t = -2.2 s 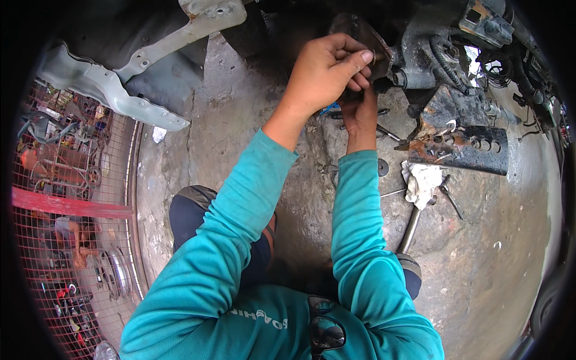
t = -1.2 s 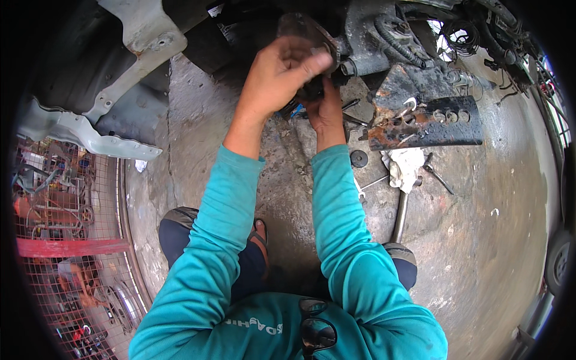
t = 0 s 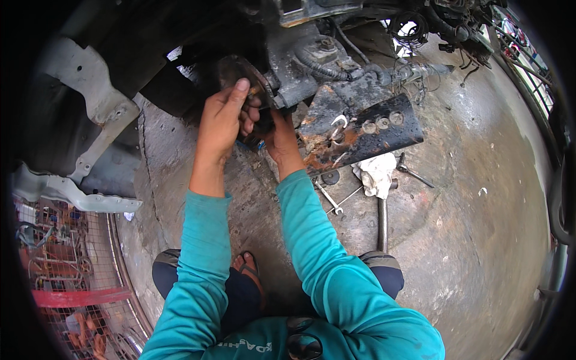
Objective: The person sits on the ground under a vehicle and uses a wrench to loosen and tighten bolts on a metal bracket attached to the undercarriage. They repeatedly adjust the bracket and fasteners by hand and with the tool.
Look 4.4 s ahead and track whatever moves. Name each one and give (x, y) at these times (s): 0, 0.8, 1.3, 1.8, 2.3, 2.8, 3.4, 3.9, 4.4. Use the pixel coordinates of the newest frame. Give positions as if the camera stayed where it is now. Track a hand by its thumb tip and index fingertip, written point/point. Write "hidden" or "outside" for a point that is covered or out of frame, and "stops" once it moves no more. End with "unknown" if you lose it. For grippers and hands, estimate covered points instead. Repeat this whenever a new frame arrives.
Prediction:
left hand: (253, 88)/(254, 94) (266, 97)/(259, 93) (264, 86)/(259, 85) (268, 91)/(262, 92) (265, 86)/(264, 89) (263, 85)/(262, 88) (269, 94)/(259, 88) (262, 87)/(259, 90) (263, 89)/(259, 92)

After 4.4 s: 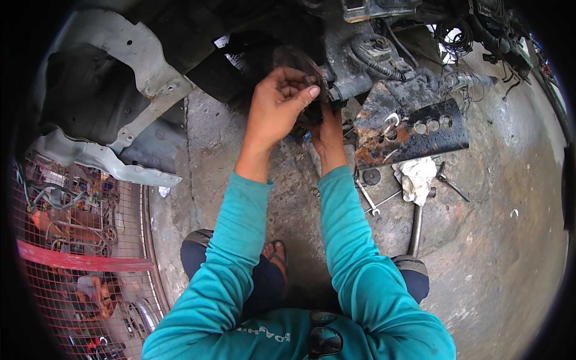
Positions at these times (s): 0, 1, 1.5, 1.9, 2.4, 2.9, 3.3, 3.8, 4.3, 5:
small metal bolt: (311, 79) (333, 79) (344, 79) (344, 79) (345, 80) (345, 80) (343, 80) (341, 79) (336, 78) (334, 78)
left hand: (316, 81)/(311, 84) (318, 72)/(317, 82) (330, 85)/(316, 84) (330, 85)/(319, 84) (335, 94)/(323, 86) (334, 90)/(320, 87) (327, 78)/(326, 94) (328, 83)/(320, 85) (321, 77)/(317, 81) (326, 82)/(316, 79)
right hand: (324, 100)/(322, 94) (331, 97)/(322, 93) (321, 96)/(310, 89) (322, 99)/(313, 91) (321, 98)/(312, 89) (317, 97)/(309, 90) (327, 106)/(320, 102) (320, 99)/(311, 90) (319, 96)/(308, 92) (317, 97)/(306, 91)

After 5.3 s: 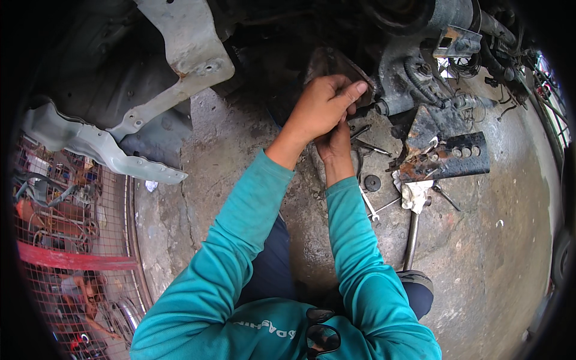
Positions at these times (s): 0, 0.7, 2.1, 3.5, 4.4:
left hand: (366, 97)/(355, 96) (363, 91)/(347, 94) (365, 89)/(350, 84) (294, 54)/(290, 48) (325, 79)/(318, 75)
right hand: (342, 109)/(327, 98) (336, 104)/(323, 98) (336, 105)/(322, 96) (345, 110)/(323, 104) (344, 147)/(348, 148)

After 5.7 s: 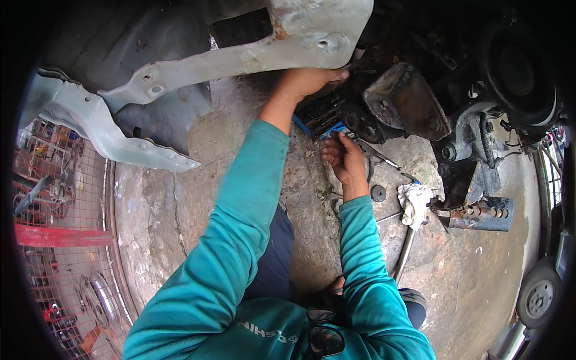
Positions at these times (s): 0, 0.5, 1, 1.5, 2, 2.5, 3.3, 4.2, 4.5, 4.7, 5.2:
left hand: (346, 75)/(343, 65) (362, 82)/(370, 64) (361, 83)/(371, 70) (361, 86)/(373, 73) (353, 81)/(361, 61) (325, 65)/(336, 53) (319, 61)/(324, 47) (329, 67)/(332, 46) (329, 69)/(331, 55) (339, 72)/(342, 60) (339, 73)/(343, 61)
right hand: (343, 134)/(333, 136) (363, 145)/(355, 146) (363, 144)/(356, 143) (364, 145)/(357, 144) (362, 143)/(356, 145) (346, 140)/(341, 141) (349, 138)/(342, 139) (357, 119)/(348, 106) stops

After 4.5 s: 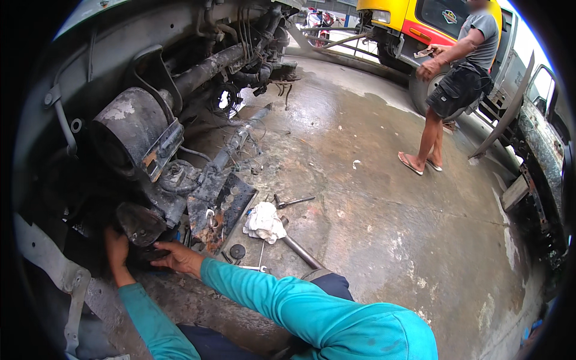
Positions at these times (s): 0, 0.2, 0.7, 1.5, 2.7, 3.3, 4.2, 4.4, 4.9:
left hand: (123, 232)/(117, 221) (127, 230)/(122, 219) (126, 231)/(122, 220) (127, 232)/(122, 215) (136, 227)/(133, 213) (142, 222)/(139, 207) stops
right hand: (157, 244)/(151, 241) (158, 244)/(152, 240) (156, 245)/(151, 240) (156, 245)/(153, 240) (164, 243)/(158, 237) (163, 241)/(156, 239) (168, 232)/(159, 234) (167, 234)/(157, 237) (167, 237)/(156, 237)

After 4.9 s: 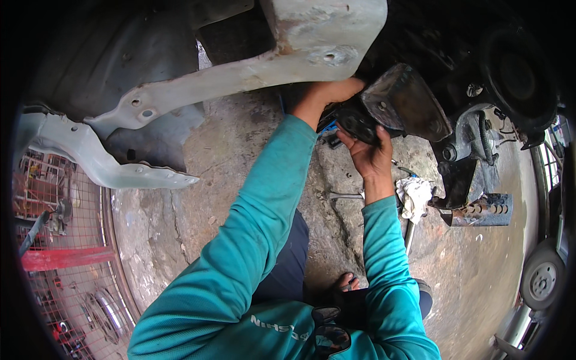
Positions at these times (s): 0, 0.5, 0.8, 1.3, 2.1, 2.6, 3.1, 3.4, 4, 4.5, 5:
right hand: (377, 127)/(361, 112) (376, 126)/(360, 113) (364, 125)/(357, 112) (358, 121)/(351, 110) (359, 121)/(353, 110) (357, 121)/(355, 110) (357, 122)/(350, 113) (364, 122)/(352, 113) stops

